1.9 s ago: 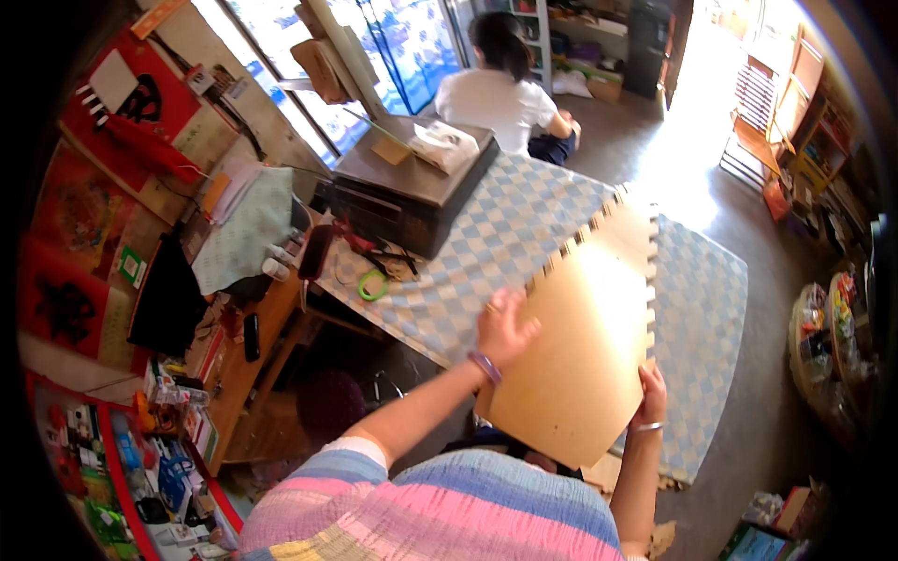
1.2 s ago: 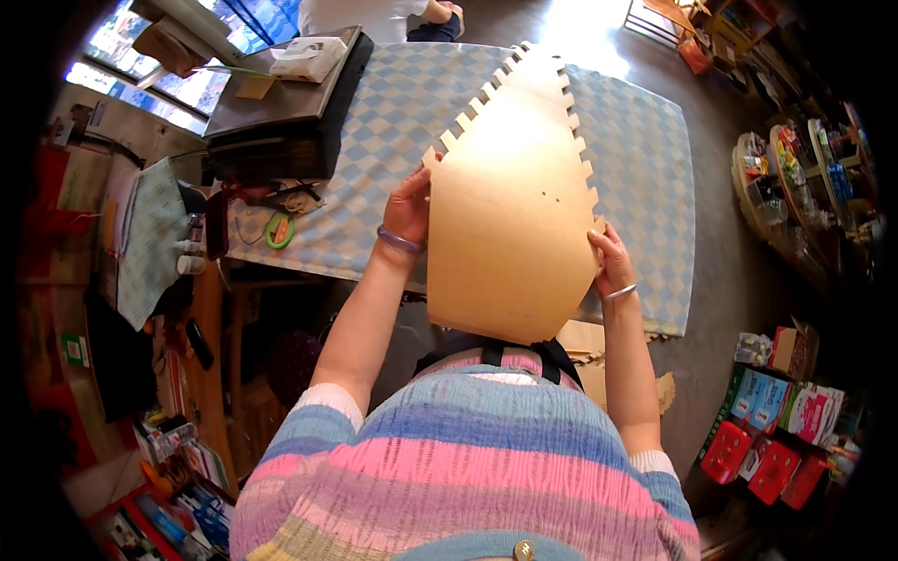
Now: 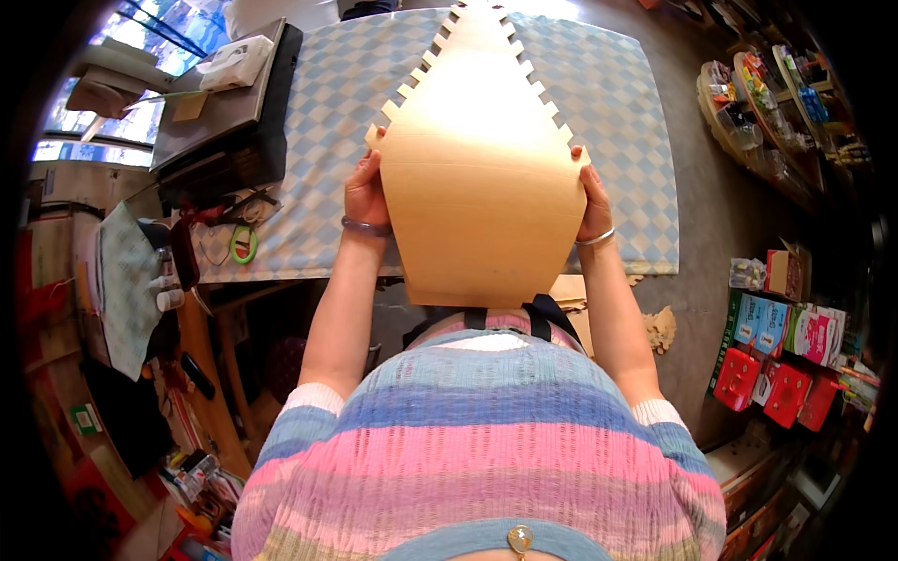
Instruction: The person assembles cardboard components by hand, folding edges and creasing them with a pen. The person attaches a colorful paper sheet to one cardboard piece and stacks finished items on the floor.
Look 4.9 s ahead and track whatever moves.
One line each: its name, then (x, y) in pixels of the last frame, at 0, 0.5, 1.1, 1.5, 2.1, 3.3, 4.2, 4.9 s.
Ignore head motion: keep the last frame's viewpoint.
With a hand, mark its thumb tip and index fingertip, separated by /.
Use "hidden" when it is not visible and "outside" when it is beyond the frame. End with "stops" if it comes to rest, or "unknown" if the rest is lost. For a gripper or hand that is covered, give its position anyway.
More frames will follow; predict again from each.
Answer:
notched cardboard panel with blue printed side: (480, 151) (483, 157) (478, 162) (477, 157) (483, 107) (475, 101) (476, 90) (477, 91)
stack of notched brown cardboard panels: (480, 158) (481, 166) (475, 182) stops
left hand: (373, 155)/(384, 130) (398, 168)/(399, 154) (392, 178)/(390, 164) (408, 193)/(420, 182) (422, 168)/(406, 147) (501, 168)/(504, 126) (474, 164)/(471, 126) (469, 163)/(471, 127)
right hand: (583, 167)/(572, 152) (576, 180)/(579, 151) (549, 202)/(540, 190) (547, 200)/(540, 189) (539, 172)/(556, 164) (530, 167)/(559, 153) (486, 145)/(477, 120) (528, 139)/(529, 116)

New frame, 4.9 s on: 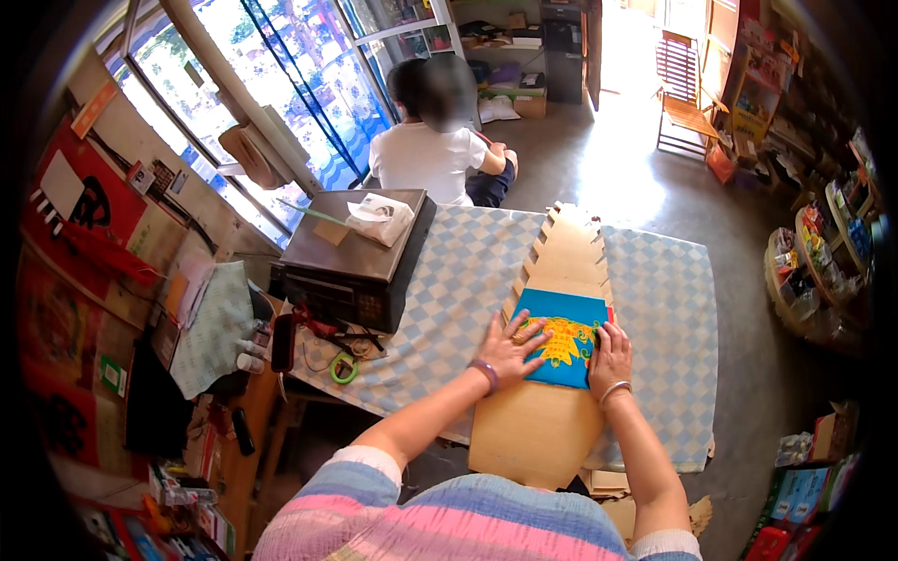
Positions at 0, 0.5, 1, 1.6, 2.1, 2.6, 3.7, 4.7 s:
right hand: (597, 348)/(601, 329) (597, 349)/(602, 330) (599, 346)/(602, 330) (601, 344)/(601, 330) (600, 346)/(601, 331) (600, 347)/(601, 332) (596, 349)/(598, 332) (614, 348)/(626, 337)

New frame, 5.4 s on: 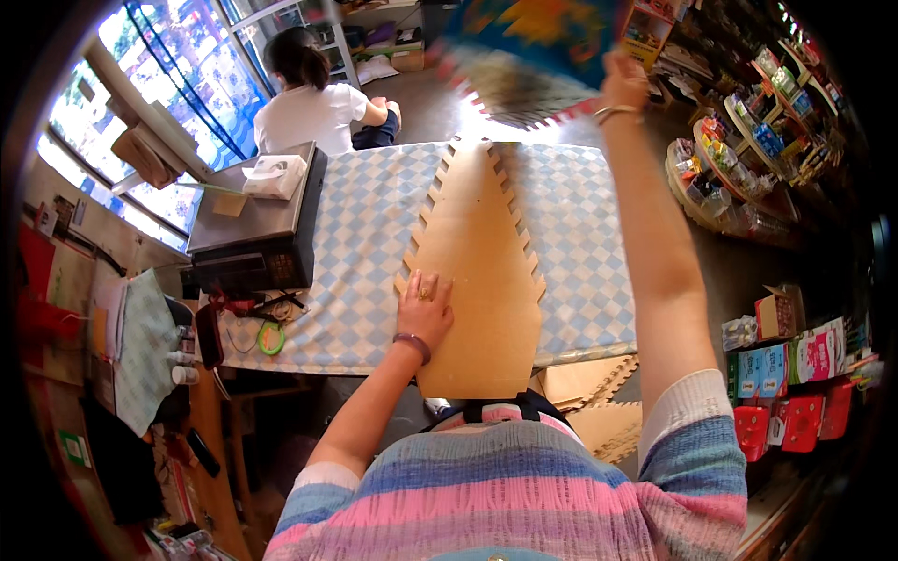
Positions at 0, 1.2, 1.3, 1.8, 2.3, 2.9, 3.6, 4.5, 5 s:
notched cardboard panel with blue printed side: (522, 49) (516, 272) stops
left hand: (448, 307)/(448, 275) (461, 343)/(459, 331) (459, 345)/(460, 334) (455, 345)/(455, 338) (452, 343)/(452, 339) (451, 330)/(433, 322) (487, 327)/(492, 296) (476, 322)/(483, 299) (471, 324)/(478, 303)
right hand: (608, 54)/(611, 57) (492, 337)/(487, 333) (492, 338)/(488, 333) (492, 342)/(488, 336) (495, 339)/(496, 336) (489, 333)/(503, 328) (497, 333)/(512, 321) (476, 310)/(479, 290) (475, 301)/(476, 285)

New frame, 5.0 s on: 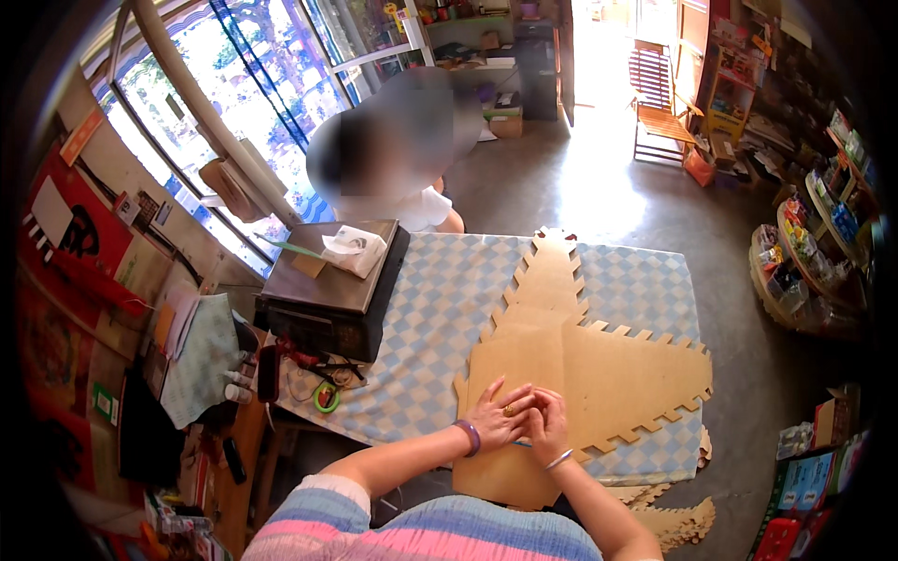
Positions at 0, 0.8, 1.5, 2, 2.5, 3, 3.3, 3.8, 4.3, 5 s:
notched cardboard panel with blue printed side: (581, 383) (581, 381) (589, 374) (588, 373) (583, 366) (753, 353) (777, 457) (712, 520) (685, 548) (637, 535)
left hand: (524, 428)/(536, 408) (520, 428)/(526, 413) (525, 430)/(520, 426) (514, 425)/(474, 376) (510, 408)/(509, 401) (511, 404)/(519, 398) (510, 403)/(513, 392) (484, 383)/(483, 372) (473, 372)/(468, 356) (507, 409)/(505, 391)
right hand: (531, 409)/(537, 394) (529, 410)/(531, 402) (538, 430)/(534, 428) (547, 425)/(546, 428) (544, 424)/(540, 421) (762, 402)/(761, 392) (805, 510)/(804, 503) (741, 533)/(739, 530) outside (649, 467)/(650, 456)

